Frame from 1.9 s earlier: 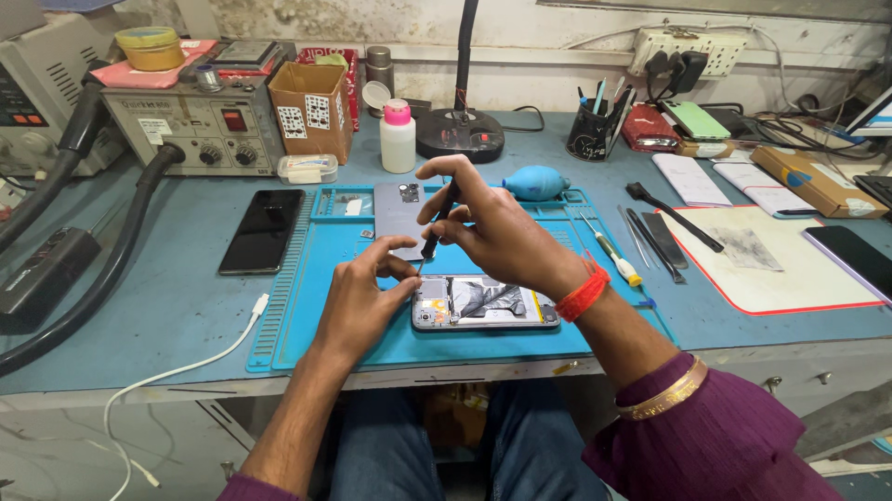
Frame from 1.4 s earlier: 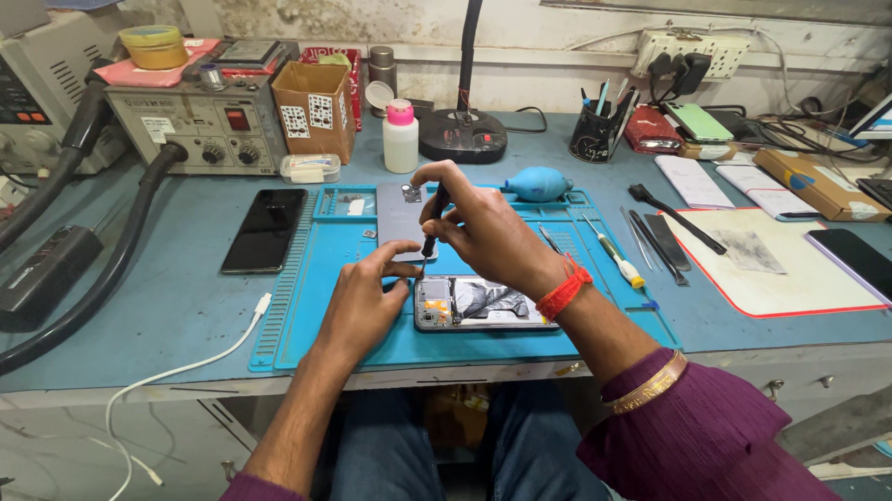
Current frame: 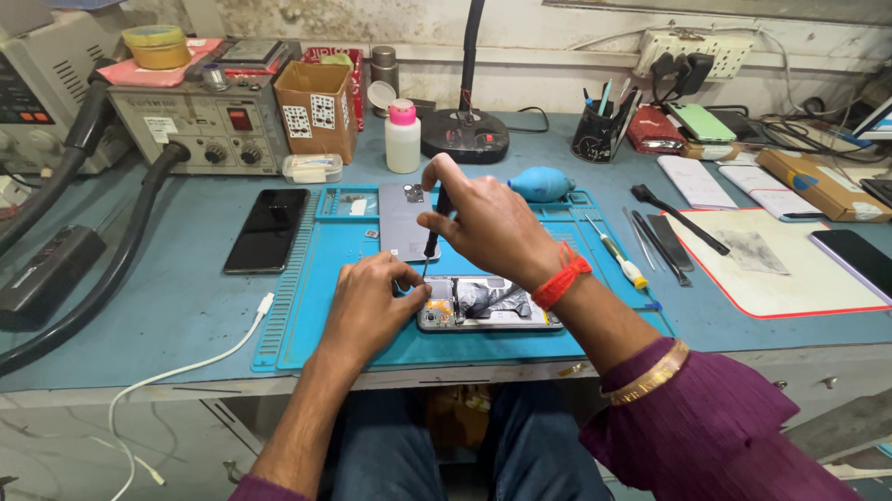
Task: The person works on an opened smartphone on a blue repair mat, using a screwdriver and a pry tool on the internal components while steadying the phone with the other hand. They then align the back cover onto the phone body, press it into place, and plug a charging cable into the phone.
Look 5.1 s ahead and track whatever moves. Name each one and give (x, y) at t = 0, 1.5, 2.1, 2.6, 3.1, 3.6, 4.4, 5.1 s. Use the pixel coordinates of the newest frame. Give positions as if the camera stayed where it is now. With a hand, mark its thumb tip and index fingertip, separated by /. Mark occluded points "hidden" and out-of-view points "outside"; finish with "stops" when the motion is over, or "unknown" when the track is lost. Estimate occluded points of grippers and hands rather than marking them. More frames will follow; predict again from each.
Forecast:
black precision screwdriver: (436, 227) (441, 228) (436, 234) (437, 232) (441, 230) (457, 214) (443, 224) (441, 231)
left hand: (427, 291)/(416, 290) (405, 281)/(396, 284) (413, 288)/(407, 270) (412, 278)/(408, 265) (419, 286)/(413, 260) (424, 277)/(412, 244) (426, 284)/(421, 252) (422, 289)/(427, 256)
right hand: (430, 219)/(439, 186) (426, 221)/(441, 189) (421, 227)/(430, 195) (425, 223)/(438, 188) (431, 218)/(440, 175) (447, 209)/(465, 164) (439, 224)/(432, 181) (432, 230)/(432, 186)

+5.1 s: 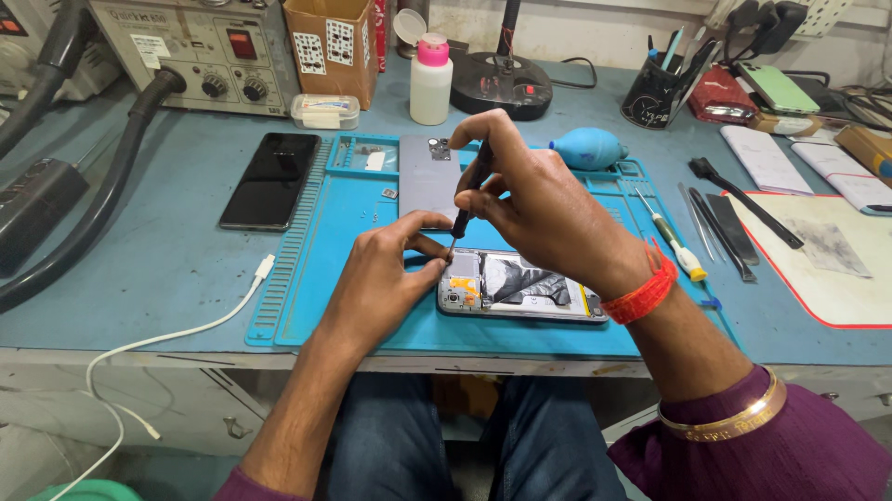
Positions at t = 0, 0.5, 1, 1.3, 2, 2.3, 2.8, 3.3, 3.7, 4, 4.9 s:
left hand: (440, 262)/(449, 224) (441, 258)/(448, 221) (403, 231)/(410, 207) (399, 228)/(408, 204) (372, 217)/(364, 205) (371, 224)/(365, 214) (374, 212)/(364, 207) (417, 278)/(418, 251) (425, 291)/(427, 260) (428, 283)/(427, 248) (431, 279)/(423, 237)
right hand: (459, 197)/(463, 143) (454, 196)/(452, 148) (444, 194)/(447, 138) (454, 198)/(468, 146) (452, 207)/(446, 159) (457, 214)/(446, 165) (447, 214)/(447, 166) (452, 207)/(466, 159) (448, 201)/(468, 154) (447, 199)/(472, 158) (477, 200)/(498, 150)

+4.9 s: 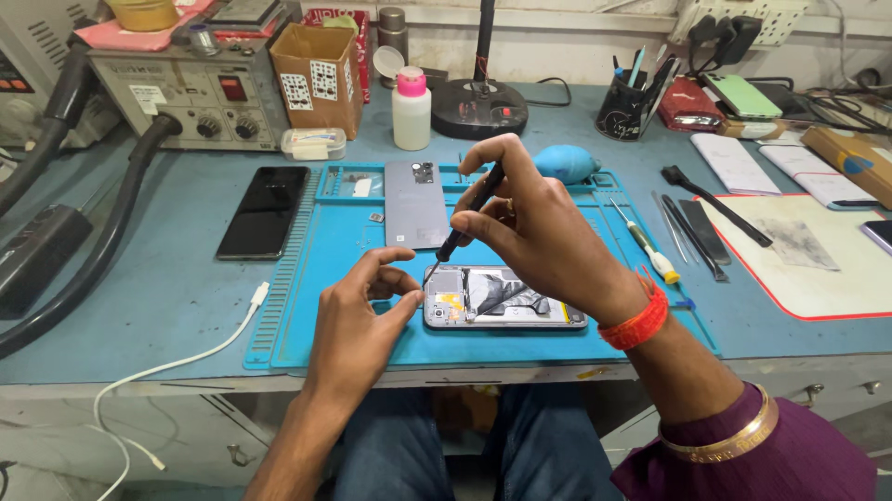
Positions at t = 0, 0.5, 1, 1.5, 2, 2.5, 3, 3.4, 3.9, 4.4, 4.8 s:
black precision screwdriver: (464, 224) (469, 224) (483, 225) (500, 223) (499, 223) (471, 263) (460, 274) (453, 278) (453, 279) (453, 270) (447, 272)
left hand: (421, 295)/(411, 256) (427, 294)/(417, 256) (439, 296)/(428, 262) (440, 293)/(423, 263) (440, 293)/(426, 262) (438, 320)/(441, 292) (440, 320)/(437, 284) (436, 319)/(434, 285) (432, 313)/(427, 283) (421, 318)/(411, 285) (415, 318)/(402, 285)
right hand: (457, 219)/(473, 172) (461, 222)/(478, 173) (483, 230)/(486, 176) (502, 225)/(518, 172) (498, 224)/(515, 167) (460, 267)/(461, 223) (459, 293)/(440, 240) (437, 287)/(425, 237) (440, 285)/(432, 241) (428, 266)/(444, 220) (428, 278)/(434, 227)

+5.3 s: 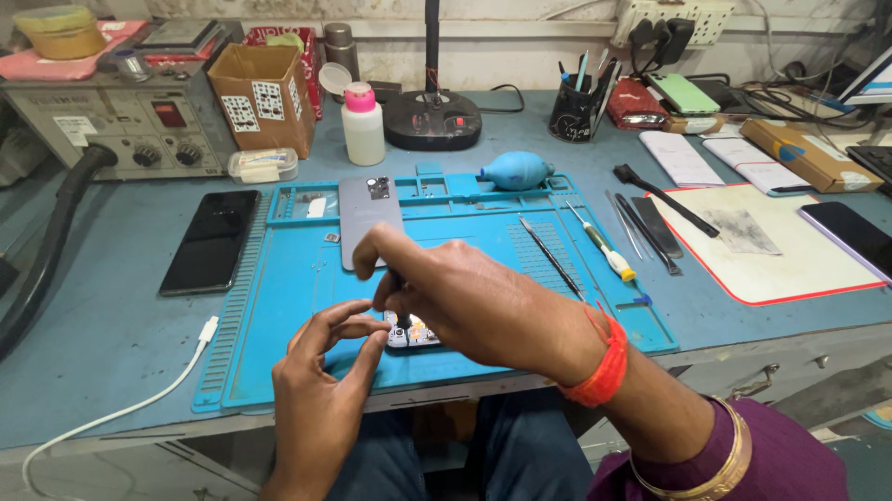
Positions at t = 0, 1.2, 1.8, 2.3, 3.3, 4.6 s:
black precision screwdriver: (400, 299) (558, 252) stops
left hand: (383, 338)/(368, 303) (501, 324)/(492, 277) (508, 338)/(528, 276) (499, 325)/(516, 274) (302, 273)/(293, 268) (312, 284)/(303, 278)
right hand: (388, 306)/(371, 266) (554, 254)/(566, 199) (552, 261)/(558, 215) (560, 257)/(564, 217) (540, 255)/(541, 230) (552, 251)/(572, 215)

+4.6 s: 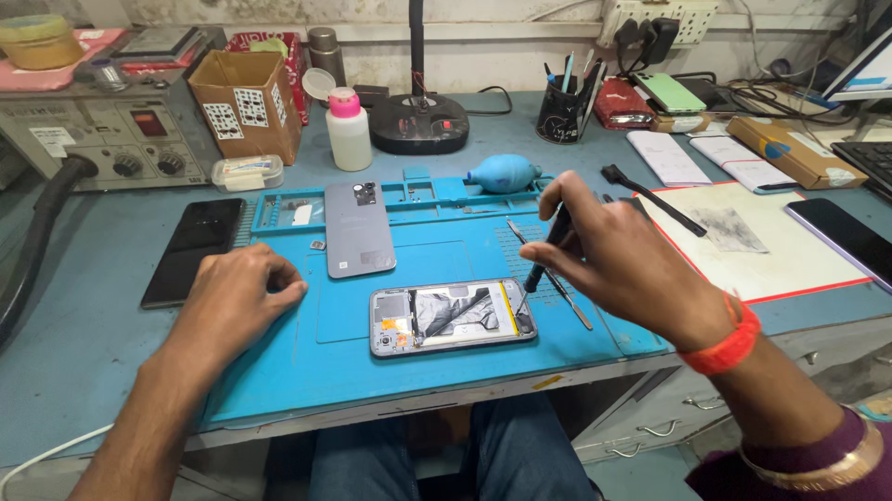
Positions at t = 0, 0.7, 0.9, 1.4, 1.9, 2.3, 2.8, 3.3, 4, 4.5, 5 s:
black precision screwdriver: (544, 257) (538, 260) (538, 261) (560, 244) (557, 244) (540, 244) (536, 242) stops
left hand: (301, 291)/(292, 285) (321, 284)/(310, 277) (347, 279)/(341, 271) (500, 318)/(505, 267) (503, 312)/(507, 263) (488, 320)/(512, 262) (487, 319)/(512, 265) (420, 306)/(430, 261) (305, 279)/(298, 270) (304, 279)/(294, 273) (301, 288)/(296, 282)
right hand: (540, 253)/(559, 217) (527, 259)/(545, 225) (524, 261)/(536, 222) (562, 242)/(582, 201) (558, 246)/(568, 204) (531, 247)/(542, 206) (536, 243)/(545, 206) (517, 248)/(516, 206) (522, 243)/(531, 198) (522, 245)/(535, 206) (518, 239)/(534, 199)

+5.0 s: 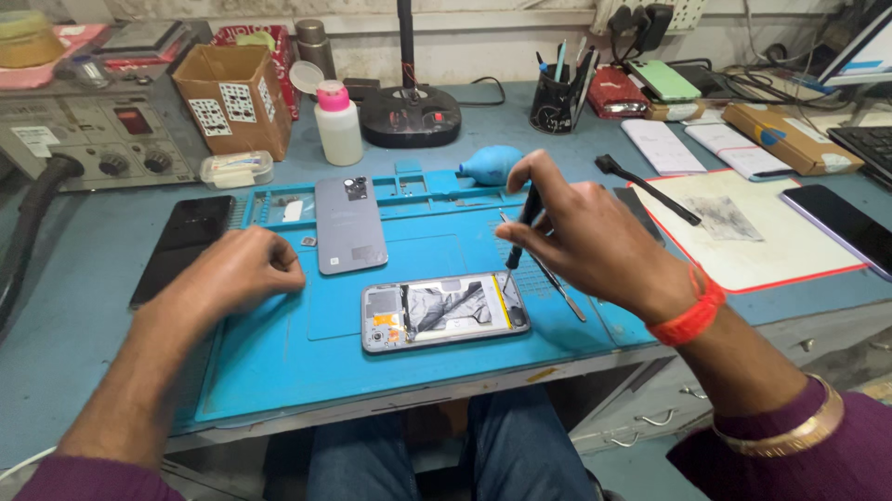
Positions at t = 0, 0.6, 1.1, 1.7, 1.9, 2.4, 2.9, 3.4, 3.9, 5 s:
black precision screwdriver: (523, 237) (516, 239) (520, 234) (528, 237) (527, 237) (547, 222) (569, 205) (551, 236) (542, 241) (536, 237)
left hand: (295, 285)/(290, 279) (327, 266)/(318, 261) (474, 303)/(477, 273) (479, 306)/(486, 263) (478, 298)/(488, 264) (489, 286)/(493, 249) (504, 273)/(495, 243) (488, 315)/(521, 255) (487, 317)/(516, 255) (494, 300)/(491, 295)
right hand: (511, 232)/(527, 191) (500, 237)/(509, 194) (508, 233)/(520, 190) (516, 241)/(533, 190) (517, 239)/(533, 191) (547, 224)/(559, 169) (572, 209)/(597, 149) (541, 240)/(552, 190) (538, 248)/(523, 199) (518, 239)/(518, 202)

